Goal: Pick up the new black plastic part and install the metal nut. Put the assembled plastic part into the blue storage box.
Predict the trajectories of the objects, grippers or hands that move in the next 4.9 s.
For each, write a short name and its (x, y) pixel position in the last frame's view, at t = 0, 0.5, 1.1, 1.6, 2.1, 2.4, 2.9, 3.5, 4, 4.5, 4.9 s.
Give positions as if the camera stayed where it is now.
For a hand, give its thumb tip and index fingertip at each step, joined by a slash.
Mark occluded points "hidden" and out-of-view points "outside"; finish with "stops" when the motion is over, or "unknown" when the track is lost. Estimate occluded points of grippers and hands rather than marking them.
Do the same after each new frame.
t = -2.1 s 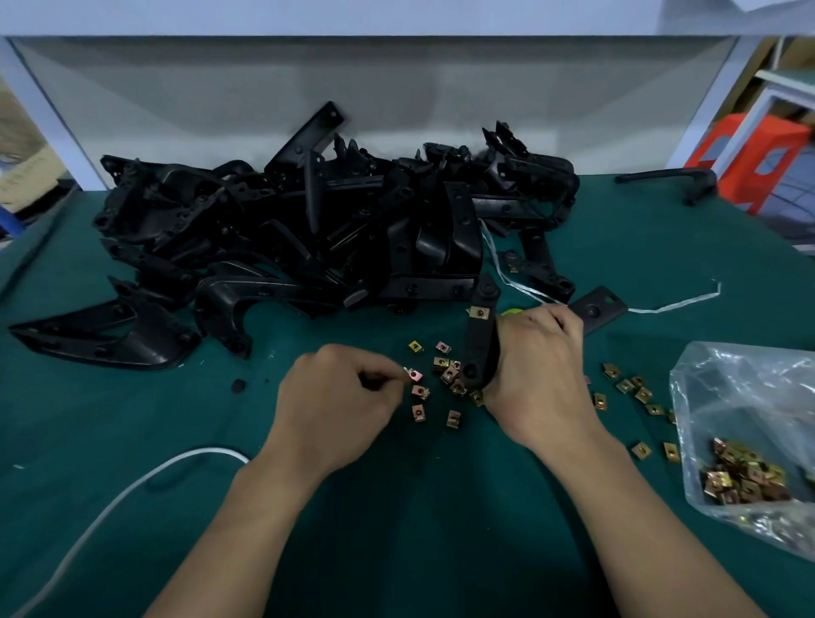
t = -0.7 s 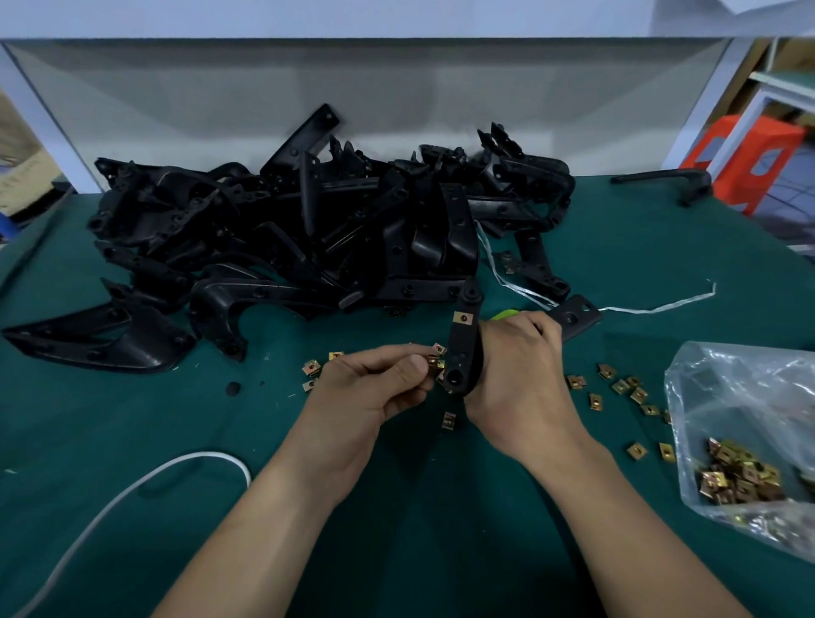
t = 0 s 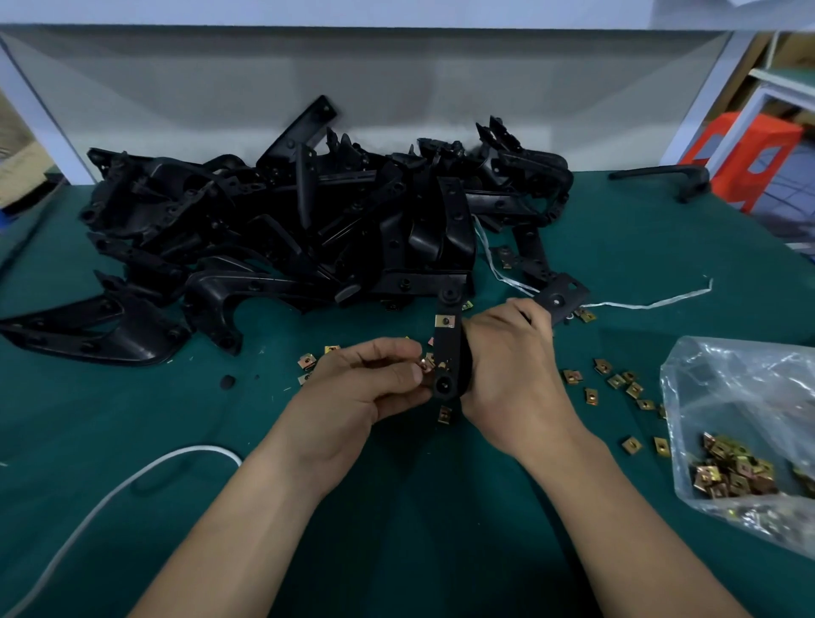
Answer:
black plastic bracket: (455, 353) (445, 362) (438, 371) (439, 367) (440, 357) (479, 321) outside outside hidden hidden hidden
black plastic bracket: (456, 231) (456, 231) (456, 231) (456, 231) (456, 231) (456, 231) (456, 231) (456, 231) (456, 231) (456, 231) (451, 213)
brass clip nut: (427, 363) (421, 376) (418, 391) (436, 386) (433, 377) hidden hidden hidden hidden hidden hidden
left hand: (423, 375)/(423, 354) (419, 387)/(417, 369) (418, 404)/(415, 358) (442, 392)/(422, 353) (433, 368)/(417, 333) (483, 341)/(468, 288) outside outside (591, 226)/(637, 218) (296, 322)/(307, 301) (363, 352)/(369, 345)
right hand: (473, 378)/(467, 371) (472, 391)/(454, 377) (446, 401)/(438, 379) (445, 392)/(435, 378) (445, 393)/(444, 376) (509, 378)/(504, 355) outside outside (691, 270)/(658, 254) (431, 251)/(454, 218) (436, 235)/(460, 226)

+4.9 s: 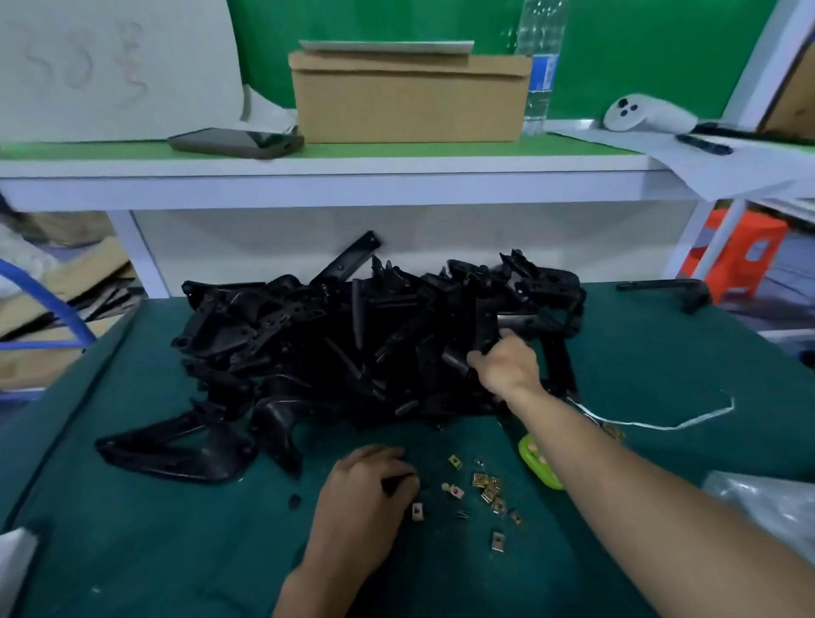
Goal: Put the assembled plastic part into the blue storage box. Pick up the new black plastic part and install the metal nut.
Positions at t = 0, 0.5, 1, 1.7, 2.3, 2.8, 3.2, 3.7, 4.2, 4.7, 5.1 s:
black plastic bracket: (484, 334) (497, 420) (486, 494) (516, 469) (510, 471) (532, 452) (515, 461) (505, 477) (505, 468) (495, 501) (492, 494)
brass clip nut: hidden hidden hidden hidden hidden hidden hidden (460, 511) (465, 502) (435, 475) (462, 500)
left hand: (417, 473)/(420, 464) (448, 474)/(433, 415) (397, 463)/(421, 444) (416, 488)/(411, 429) (360, 473)/(398, 430) (406, 503)/(414, 492) (413, 485)/(416, 482) (452, 491)/(461, 523) (453, 497)/(460, 507) (433, 484)/(439, 475) (460, 507)/(460, 520)
right hand: (473, 354)/(492, 344) (495, 448)/(488, 424) (509, 528)/(469, 449) (533, 496)/(516, 462) (514, 491)/(497, 479) (527, 484)/(516, 479) (500, 480)/(495, 484) (458, 516)/(469, 509) (476, 511)/(482, 517) (512, 513)/(486, 480) (503, 501)/(494, 475)

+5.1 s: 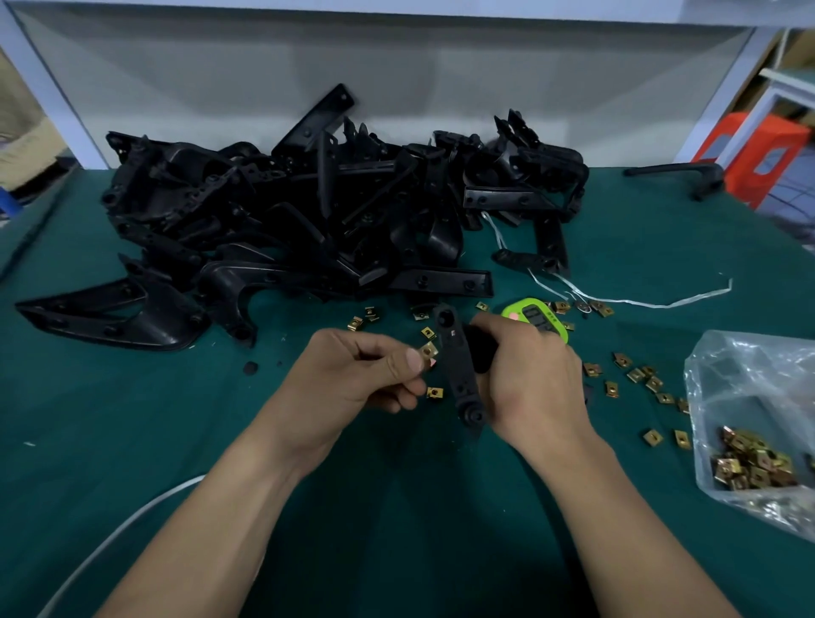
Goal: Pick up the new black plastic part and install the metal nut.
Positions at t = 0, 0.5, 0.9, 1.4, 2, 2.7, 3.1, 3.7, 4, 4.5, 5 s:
black plastic bracket: (465, 359) (462, 375) (450, 377) (438, 373) (445, 379) (483, 360) (476, 365) (476, 365) (478, 364) stops
brass clip nut: (428, 350) (423, 363) (418, 360) (412, 355) (429, 355) (466, 331) (459, 337) (460, 338) (462, 336) stops
brass clip nut: hidden hidden hidden hidden hidden hidden hidden hidden (448, 361) (471, 378) (476, 389)
left hand: (425, 355)/(425, 372) (422, 371)/(421, 382) (416, 365)/(407, 385) (412, 356)/(400, 380) (427, 346)/(425, 375) (427, 359)/(434, 367) (428, 375)/(438, 365) (451, 351)/(439, 378) (441, 338)/(466, 372) (468, 375)/(477, 384) (476, 387)/(479, 399)
right hand: (477, 367)/(469, 341) (492, 358)/(469, 347) (485, 371)/(459, 356) (466, 388)/(451, 348) (463, 395)/(457, 364) (511, 371)/(499, 353) (500, 376)/(487, 352) (503, 374)/(485, 352) (504, 377)/(487, 354) (513, 369)/(498, 350) (521, 354)/(505, 344)

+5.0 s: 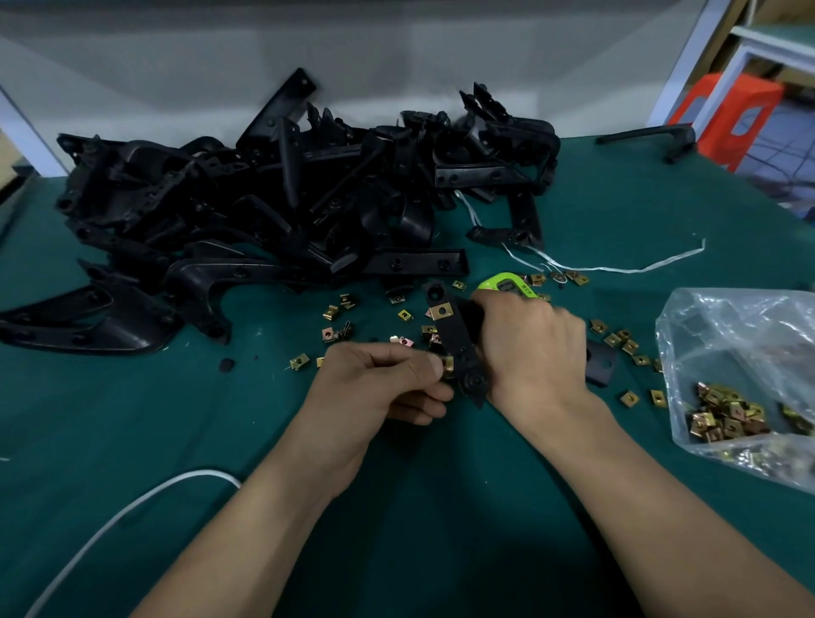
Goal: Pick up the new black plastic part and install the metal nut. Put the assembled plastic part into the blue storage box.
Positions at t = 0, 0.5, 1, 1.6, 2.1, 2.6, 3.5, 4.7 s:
black plastic bracket: (460, 338) (448, 339) (450, 337) outside outside hidden hidden hidden
black plastic bracket: (523, 222) (523, 222) (523, 222) (523, 222) hidden hidden hidden (409, 324)
brass clip nut: (441, 311) (427, 318) (429, 318) outside hidden hidden hidden hidden
brass clip nut: (447, 364) (453, 360) (456, 363) outside hidden hidden hidden hidden
left hand: (447, 362)/(450, 374) (447, 357)/(461, 379) (465, 364)/(456, 385) outside outside (690, 191)/(748, 170) (420, 330)/(429, 331) (408, 344)/(429, 346)
right hand: (497, 328)/(480, 319) (493, 319)/(479, 320) (488, 340)/(477, 325) outside outside (733, 173)/(716, 161) (472, 226)/(480, 206) (444, 280)/(426, 291)

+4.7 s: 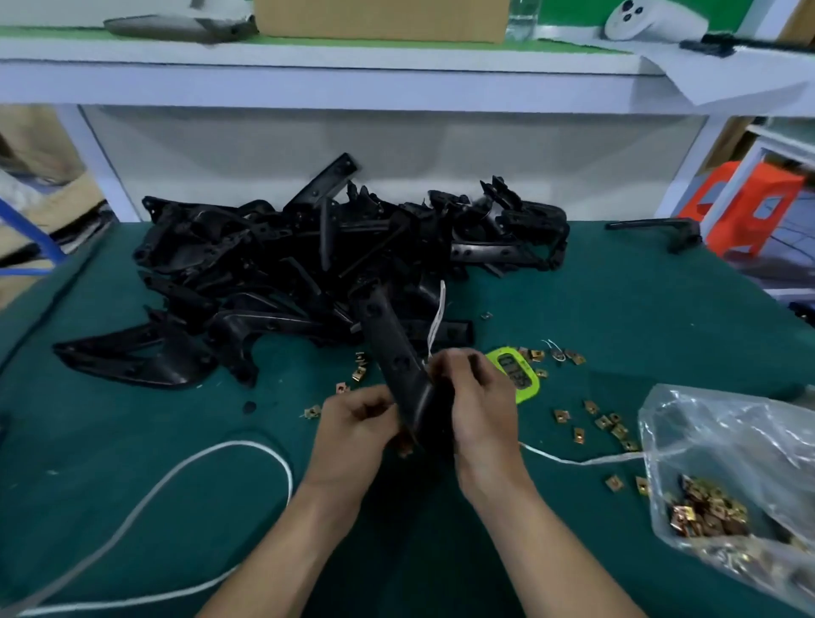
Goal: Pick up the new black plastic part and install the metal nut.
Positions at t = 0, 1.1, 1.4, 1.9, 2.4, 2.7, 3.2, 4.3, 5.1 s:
black plastic bracket: (414, 389) (461, 409) (466, 409) (464, 413) (463, 413) (463, 421) (470, 413) (492, 399) (484, 406)
brass clip nut: hidden (419, 407) (425, 410) (422, 410) (425, 406) (431, 415) (444, 402) (468, 383) (458, 390)
left hand: (410, 408)/(428, 414) (416, 416)/(423, 405) (424, 415)/(430, 390) (416, 409)/(419, 394) (418, 407)/(413, 392) (428, 415)/(427, 388) (424, 400)/(445, 386) (418, 400)/(415, 425) (435, 438)/(443, 421)
right hand: (447, 354)/(431, 363) (460, 353)/(457, 389) (463, 352)/(459, 385) (451, 358)/(454, 385) (453, 357)/(455, 388) (452, 362)/(455, 397) (452, 361)/(456, 390) (482, 352)/(483, 371) (474, 353)/(479, 373)

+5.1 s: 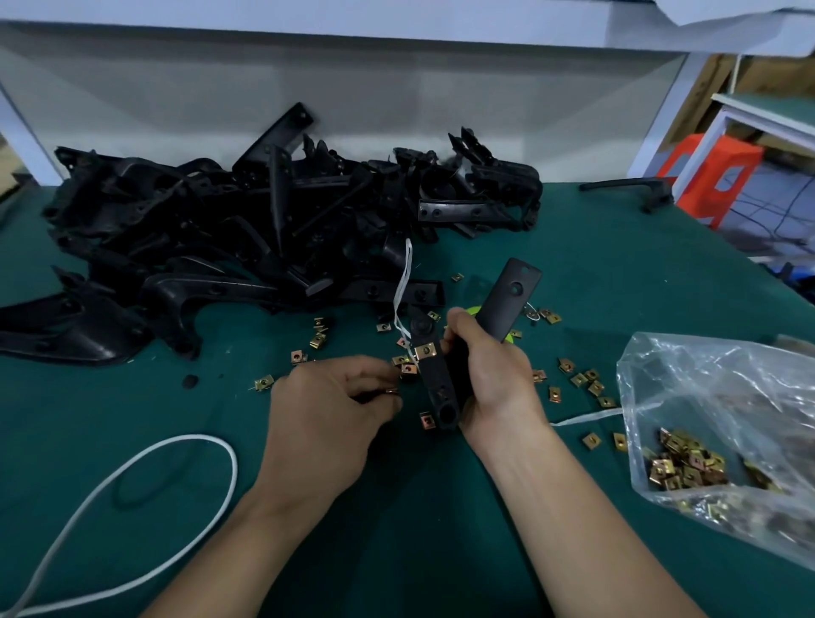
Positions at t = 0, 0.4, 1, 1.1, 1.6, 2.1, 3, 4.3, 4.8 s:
black plastic bracket: (455, 367) (454, 366) (466, 359) (465, 358) (464, 360) (462, 364) (454, 373) (441, 389) (448, 383)
brass clip nut: (425, 350) (426, 350) (437, 337) (438, 335) (434, 338) (432, 345) (421, 361) (405, 387) (411, 377)
brass clip nut: hidden hidden (425, 376) (424, 376) (425, 392) (424, 393) (426, 408) (422, 431) (427, 427)
left hand: (401, 403)/(407, 382) (396, 372)/(397, 359) (418, 377)/(412, 386) (421, 381)/(407, 397) (433, 409)/(428, 383) (433, 410)/(427, 390) (428, 420)/(426, 407) (420, 450)/(429, 392) (428, 447)/(437, 386)
right hand: (442, 309)/(448, 330) (446, 307)/(449, 329) (458, 300)/(459, 325) (458, 300)/(456, 326) (455, 301)/(456, 327) (452, 303)/(452, 329) (445, 308)/(447, 338) (414, 334)/(428, 362) (421, 330)/(435, 357)

